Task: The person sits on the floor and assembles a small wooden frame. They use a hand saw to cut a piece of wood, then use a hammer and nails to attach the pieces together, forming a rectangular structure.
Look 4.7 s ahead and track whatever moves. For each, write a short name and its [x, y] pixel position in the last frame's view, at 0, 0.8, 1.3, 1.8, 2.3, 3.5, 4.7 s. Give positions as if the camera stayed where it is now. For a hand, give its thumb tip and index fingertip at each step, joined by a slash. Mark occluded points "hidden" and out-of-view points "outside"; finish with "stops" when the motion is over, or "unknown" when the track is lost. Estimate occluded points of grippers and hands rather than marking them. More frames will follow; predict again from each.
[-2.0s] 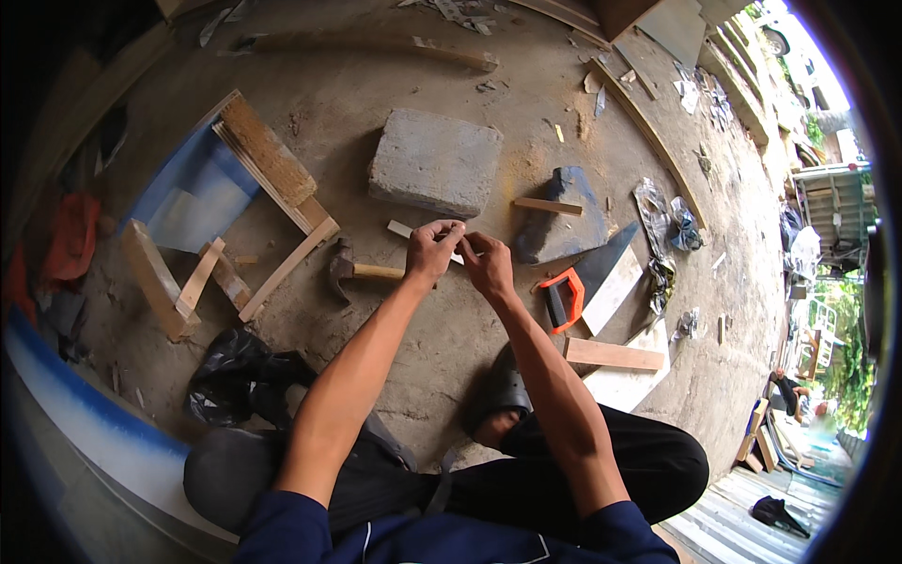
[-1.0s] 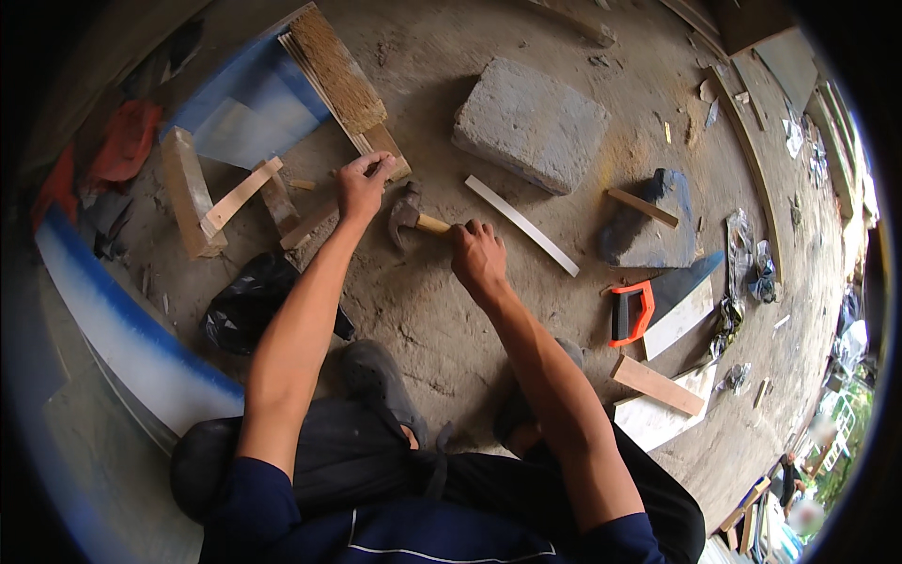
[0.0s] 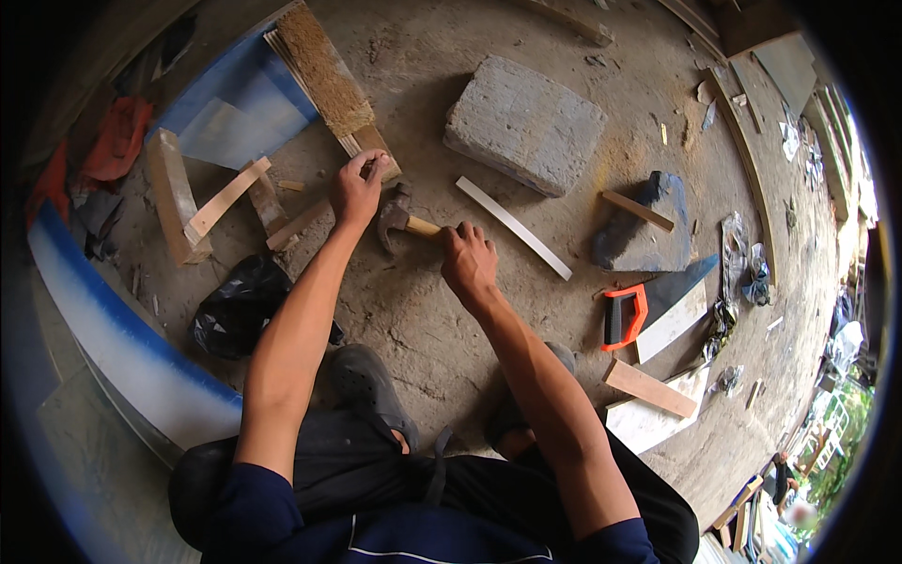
thin light wooden strip: [318, 213] [318, 213] [297, 202] [296, 206] [297, 207] [307, 202] [321, 200]
right hand: [456, 252]/[445, 235] [407, 167]/[403, 157] [410, 164]/[394, 161] [410, 167]/[398, 161] [409, 166]/[396, 160] [405, 166]/[396, 160] [406, 169]/[387, 161]

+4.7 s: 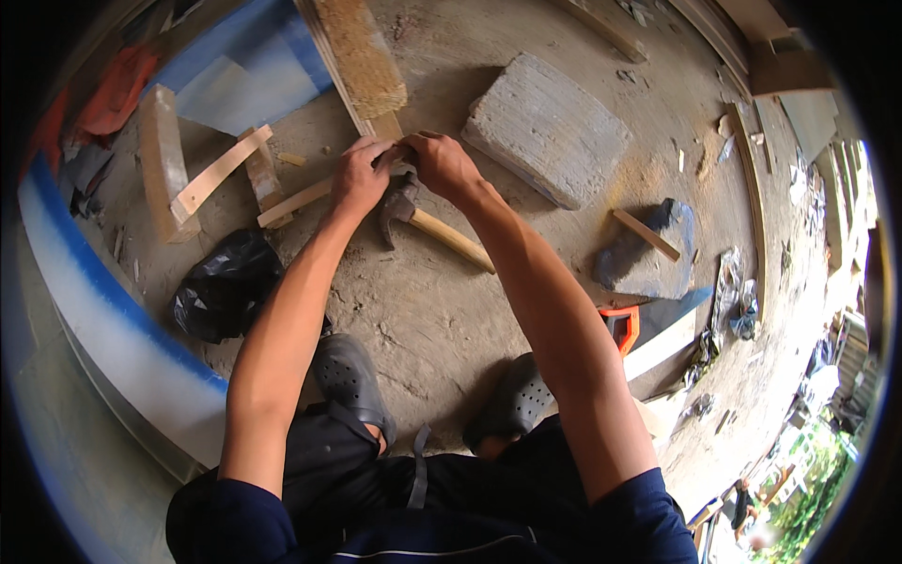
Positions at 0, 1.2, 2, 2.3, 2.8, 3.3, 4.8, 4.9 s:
claw hammer with wooden handle: [426, 223] [426, 223] [426, 223] [426, 223] [426, 223] [426, 223] [440, 175] [450, 189]
left hand: [398, 149]/[395, 142] [398, 152]/[398, 144] [400, 156]/[402, 145] [400, 160]/[403, 147] [405, 152]/[403, 145] [402, 149]/[398, 145] [419, 152]/[417, 152] [419, 157]/[417, 155]
right hand: [418, 158]/[399, 146] [400, 140]/[405, 140] [412, 152]/[401, 144] [405, 153]/[403, 144] [406, 145]/[411, 144] [406, 137]/[411, 140] [425, 175]/[444, 193] [432, 182]/[450, 196]

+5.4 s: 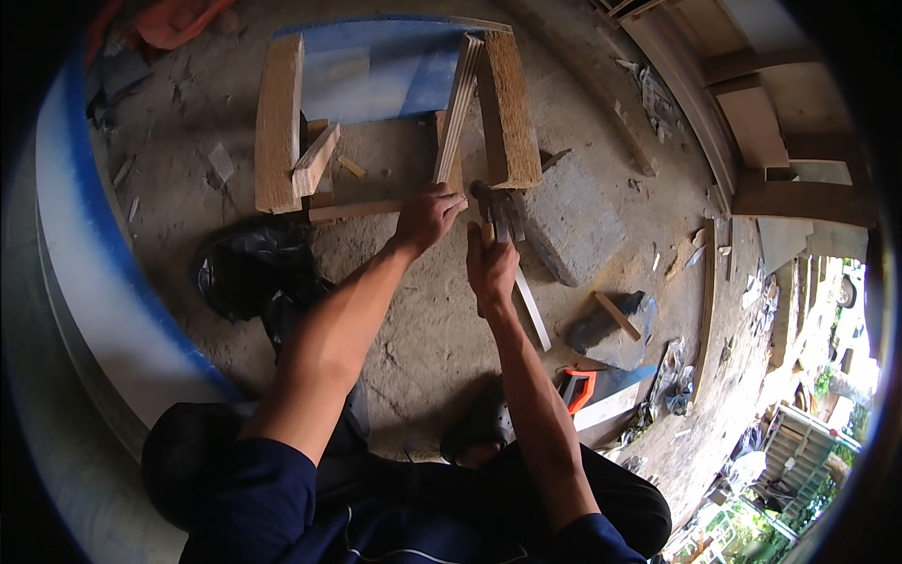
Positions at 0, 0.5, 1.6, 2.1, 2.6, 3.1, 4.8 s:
claw hammer with wooden handle: [489, 234] [491, 230] [490, 238] [486, 235] [485, 239] [486, 237] [486, 300]
thin light wooden strip: [386, 206] [386, 206] [384, 207] [389, 211] [388, 208] [391, 208] [423, 258]
left hand: [464, 206]/[461, 202] [464, 208]/[461, 203] [437, 214]/[405, 193] [440, 217]/[409, 207] [441, 213]/[409, 208] [444, 215]/[411, 207] [474, 261]/[444, 249]
right hand: [471, 225]/[482, 233] [475, 226]/[489, 232] [472, 233]/[487, 241] [471, 231]/[486, 231] [468, 238]/[483, 234] [470, 238]/[485, 236] [495, 237]/[495, 232]

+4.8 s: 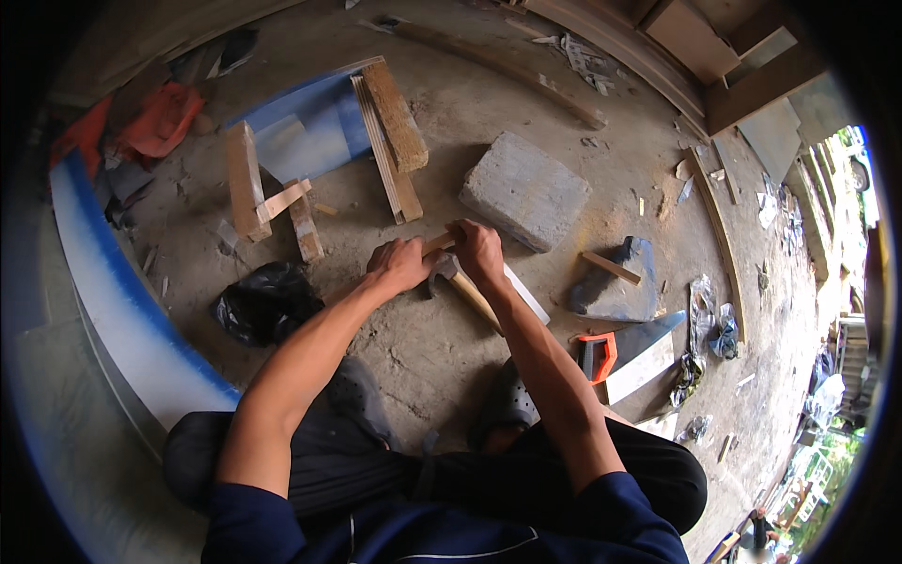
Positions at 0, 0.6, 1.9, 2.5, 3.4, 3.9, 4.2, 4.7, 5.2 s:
claw hammer with wooden handle: [461, 283] [461, 283] [462, 279] [572, 280] [575, 213] [567, 216] [575, 216] [575, 215] [561, 213]
thin light wooden strip: [397, 264] [381, 268] [473, 203] stops
left hand: [441, 254]/[417, 253] [424, 256]/[402, 258] [522, 210]/[527, 192] [541, 213]/[538, 210] [542, 210]/[539, 206] [541, 211]/[538, 204] [540, 213]/[537, 202] [532, 220]/[531, 205] [533, 219]/[531, 206]
right hand: [452, 227]/[453, 224] [458, 208]/[444, 218] [451, 300]/[454, 295] [544, 302]/[549, 302] [554, 223]/[557, 235] [553, 227]/[554, 239] [559, 226]/[561, 237] [556, 229]/[559, 236] [546, 230]/[549, 241]

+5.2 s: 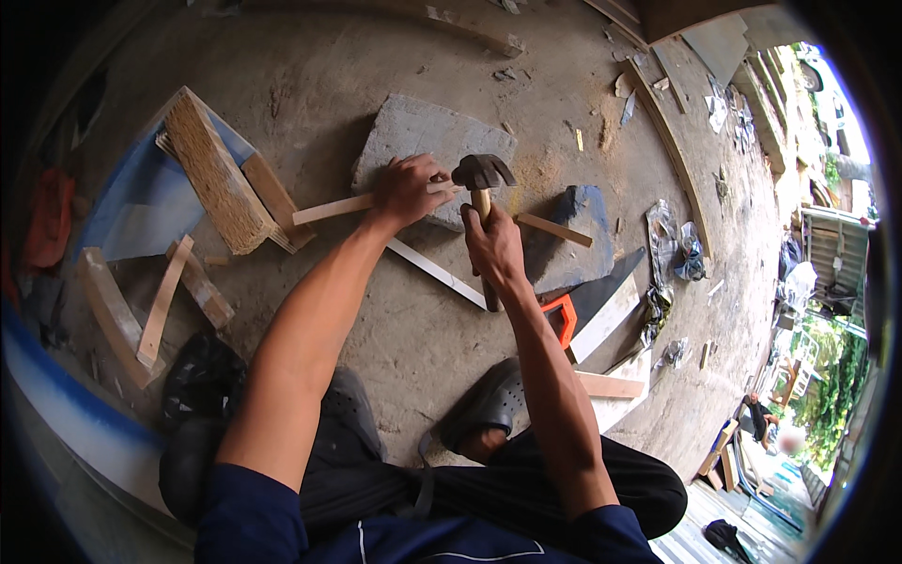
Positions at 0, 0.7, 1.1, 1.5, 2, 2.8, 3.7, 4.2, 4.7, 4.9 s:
claw hammer with wooden handle: [482, 206] [483, 211] [488, 211] [518, 239] [403, 240] [373, 249] [372, 271] [362, 290] [356, 298] [356, 298]
thin light wooden strip: [369, 202] [371, 197] [370, 197] [386, 197] [275, 298] [258, 277] [259, 277] [263, 274] [268, 265] [267, 264]
left hand: [450, 194]/[445, 178] [455, 190]/[447, 174] [451, 190]/[446, 174] [443, 162]/[438, 158] [338, 247]/[334, 232] [303, 244]/[309, 227] [308, 242]/[312, 231] [283, 268]/[269, 251] [288, 260]/[278, 246] [285, 261]/[274, 245]
right hand: [468, 214]/[475, 221] [468, 213]/[475, 227] [473, 209]/[478, 226] [498, 228]/[498, 246] [384, 232]/[391, 245] [368, 246]/[378, 254] [365, 270]/[384, 275] [370, 289]/[380, 278] [327, 235]/[315, 202] [326, 225]/[316, 207]

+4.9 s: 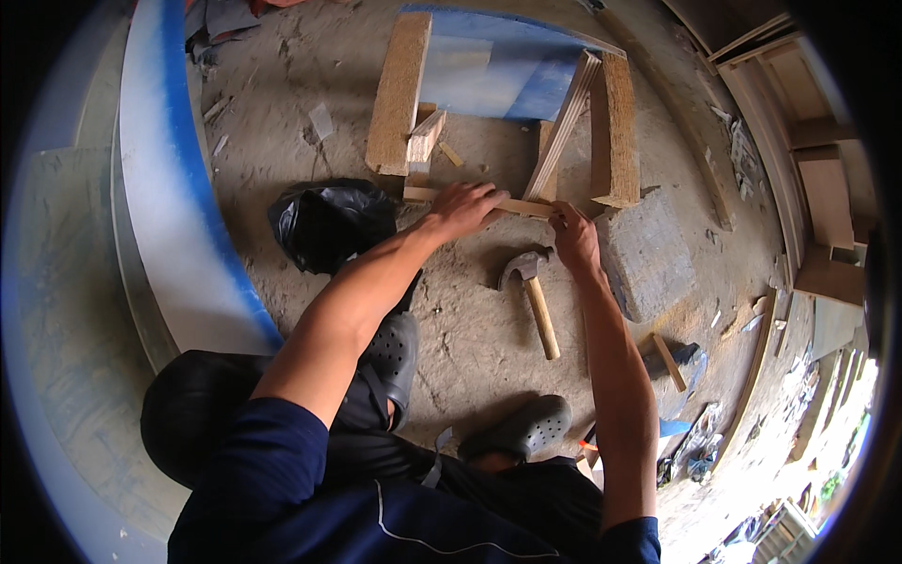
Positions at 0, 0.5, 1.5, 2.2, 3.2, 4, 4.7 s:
thin light wooden strip: [482, 200] [480, 203] [482, 201] [479, 202] [476, 194] [469, 206] [464, 211]
left hand: [502, 213]/[503, 194] [501, 214]/[502, 195] [500, 213]/[500, 194] [497, 213]/[499, 196] [510, 212]/[534, 197] [534, 222]/[533, 216] [525, 223]/[532, 216]
right hand: [552, 222]/[556, 203] [551, 219]/[554, 204] [553, 219]/[554, 205] [555, 223]/[551, 204] [552, 220]/[552, 205] [550, 227]/[544, 217] [552, 241]/[559, 216]

